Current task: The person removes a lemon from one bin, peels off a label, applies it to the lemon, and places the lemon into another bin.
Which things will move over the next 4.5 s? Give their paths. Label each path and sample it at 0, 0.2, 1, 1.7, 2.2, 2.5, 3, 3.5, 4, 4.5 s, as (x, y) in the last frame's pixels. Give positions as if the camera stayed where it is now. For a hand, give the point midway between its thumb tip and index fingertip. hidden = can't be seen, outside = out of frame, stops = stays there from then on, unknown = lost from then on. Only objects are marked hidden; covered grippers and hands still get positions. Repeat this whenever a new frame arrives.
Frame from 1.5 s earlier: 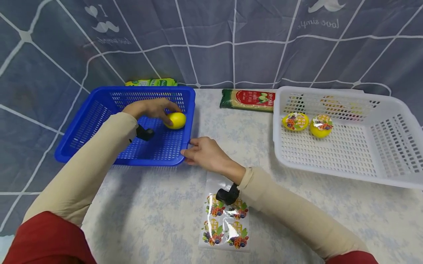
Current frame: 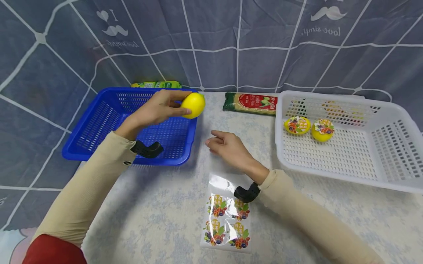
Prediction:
yellow lemon: (193, 106) (207, 111) (231, 131) (235, 150) (235, 155) stops
left hand: (191, 103) (204, 109) (226, 129) (230, 147) (214, 197) (214, 201) (214, 197) (212, 198) (208, 201) (208, 206)
right hand: (206, 135) (217, 128) (235, 127) (235, 145) (236, 150) stops

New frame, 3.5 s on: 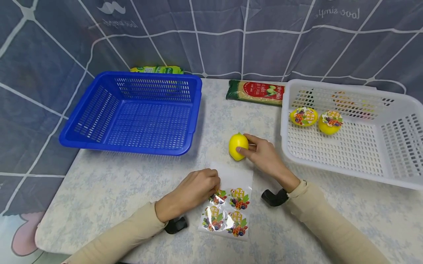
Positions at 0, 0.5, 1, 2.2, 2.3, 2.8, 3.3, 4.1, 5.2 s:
colorful fruit label: (219, 197) (218, 199) (217, 199) (230, 155) (232, 152) (237, 147) (236, 146) (239, 142) (239, 143)
left hand: (214, 190) (209, 193) (210, 198) (223, 147) (224, 146) (227, 141) (229, 139) (231, 137) (231, 142)

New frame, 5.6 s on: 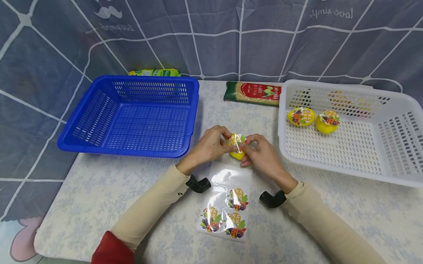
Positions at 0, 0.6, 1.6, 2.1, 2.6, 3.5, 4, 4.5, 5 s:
yellow lemon: (237, 147) (238, 147) (239, 148) (239, 148) (238, 148) (239, 150) (242, 148) (260, 129) (312, 108)
colorful fruit label: (237, 143) (237, 144) (239, 145) (239, 146) (238, 146) (240, 147) (244, 145) (263, 129) (315, 105)
left hand: (232, 144) (235, 144) (232, 144) (231, 145) (229, 144) (229, 144) (231, 140) (230, 141) (240, 153)
right hand: (241, 145) (239, 144) (238, 141) (241, 141) (242, 141) (241, 145) (238, 143) (258, 125) (312, 102)

